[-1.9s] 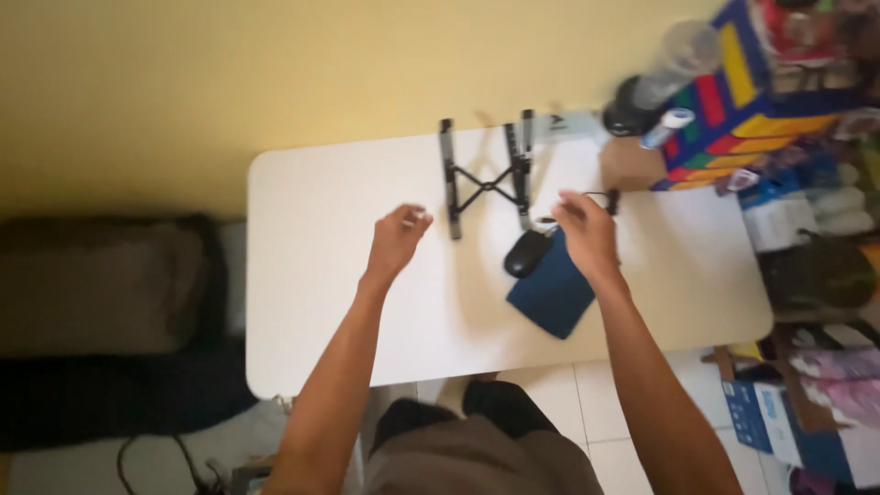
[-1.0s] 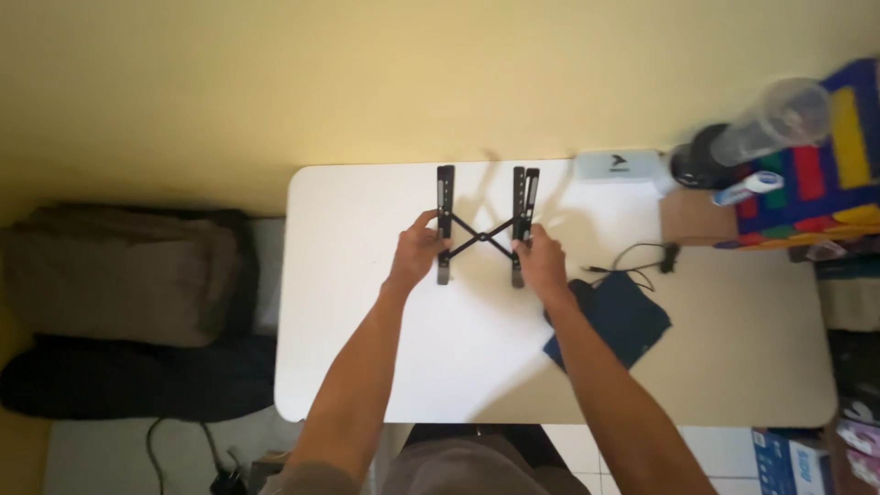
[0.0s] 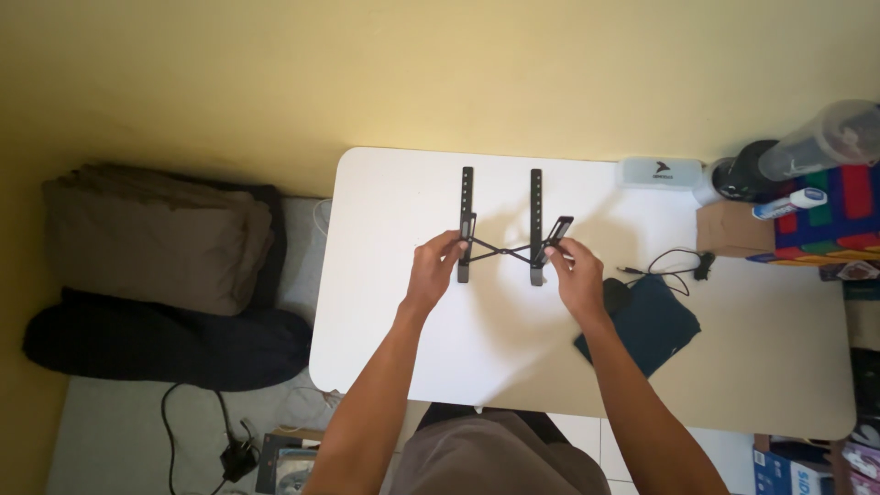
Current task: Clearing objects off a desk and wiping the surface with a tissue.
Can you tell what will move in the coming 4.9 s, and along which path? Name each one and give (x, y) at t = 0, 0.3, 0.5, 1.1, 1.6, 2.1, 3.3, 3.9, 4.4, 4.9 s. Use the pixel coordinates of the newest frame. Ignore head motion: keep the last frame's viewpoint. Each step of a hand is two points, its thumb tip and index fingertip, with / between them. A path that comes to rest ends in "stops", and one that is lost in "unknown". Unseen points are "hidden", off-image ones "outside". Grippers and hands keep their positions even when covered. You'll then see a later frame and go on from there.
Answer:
black folding laptop stand: (500, 250) (497, 244) (494, 245) (495, 237) (498, 244) (500, 247) outside outside outside outside
left hand: (465, 243)/(464, 235) (460, 228)/(459, 223) (457, 223)/(457, 222) (457, 226)/(460, 223) (483, 240)/(487, 231) (494, 236)/(490, 240) outside unknown
right hand: (548, 249)/(554, 244) (544, 241)/(548, 229) (535, 236)/(537, 224) (533, 234)/(535, 226) (507, 246)/(509, 234) (495, 248)/(496, 244) outside outside/(300, 486) outside outside

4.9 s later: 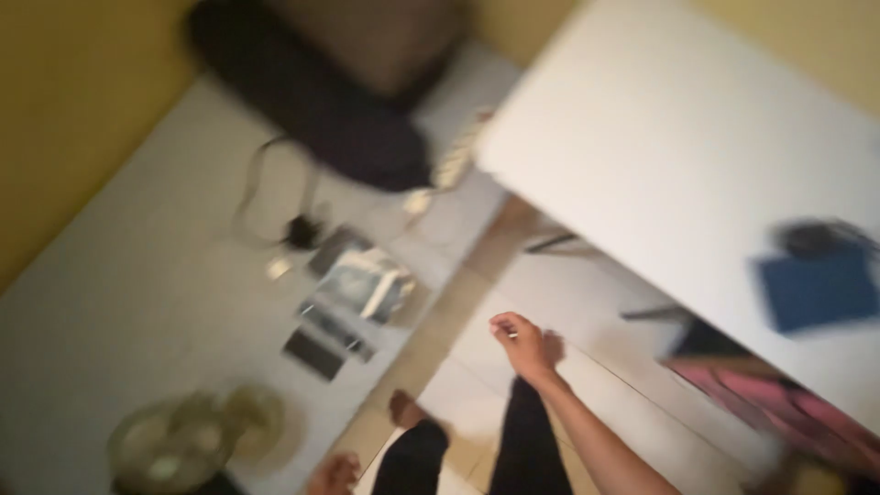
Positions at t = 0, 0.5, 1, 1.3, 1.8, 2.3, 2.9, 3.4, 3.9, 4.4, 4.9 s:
blue mouse pad: (817, 287) (817, 287) (789, 338) (789, 373) (505, 284) (380, 256) (382, 265) stops
black wired mouse: (806, 238) (806, 238) (806, 238) (806, 238) (806, 238) (806, 238) (806, 238) (806, 238) (778, 239) (768, 240) (470, 282)
left hand: (360, 440)/(363, 441) (691, 312)/(679, 306) (772, 342)/(752, 330) (771, 376)/(758, 356) (516, 333)/(493, 300) (383, 288)/(368, 278) (432, 285)/(420, 270) (764, 260)/(767, 240) (788, 253)/(791, 224) (834, 239)/(788, 213) (495, 281)/(461, 271)
right hand: (496, 329)/(495, 324) (852, 368)/(856, 372) (778, 361)/(781, 376) (795, 398)/(790, 389) (547, 303)/(543, 276) (408, 265)/(407, 240) (526, 282)/(523, 273) outside (844, 252)/(854, 241) (831, 215)/(825, 207) (473, 253)/(464, 251)

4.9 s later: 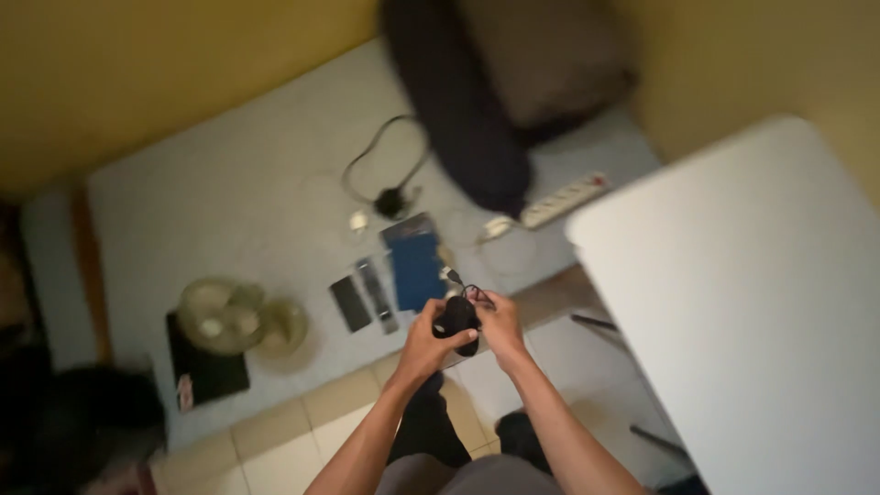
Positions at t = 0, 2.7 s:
left hand: (473, 334)/(452, 310) (644, 489)/(664, 470)
right hand: (475, 301)/(469, 296) outside

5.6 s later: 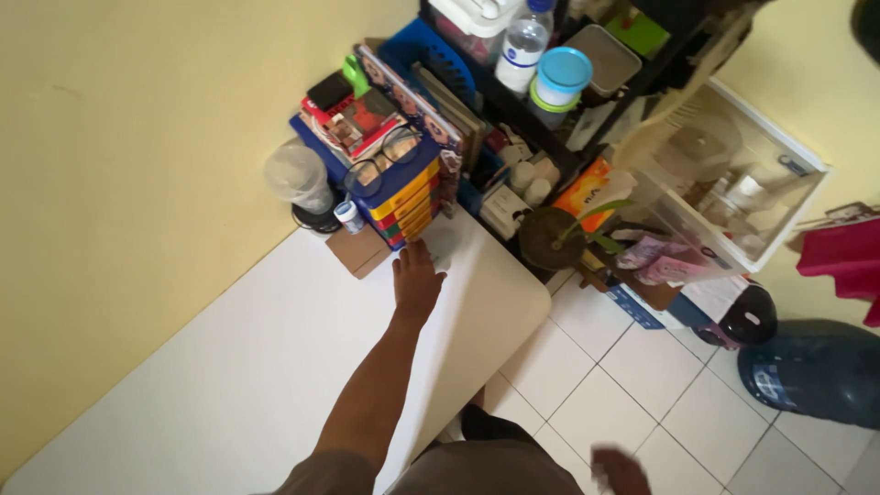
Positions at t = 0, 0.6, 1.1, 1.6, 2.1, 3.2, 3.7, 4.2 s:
white tissue: (617, 187) (634, 175) (628, 169) (648, 166) (586, 247) (437, 343) (372, 355) (207, 477)
left hand: (442, 275)/(420, 241) (539, 445)/(534, 443) (460, 450)/(453, 447) (439, 463)/(434, 462) (452, 449)/(450, 452) outside outside outside

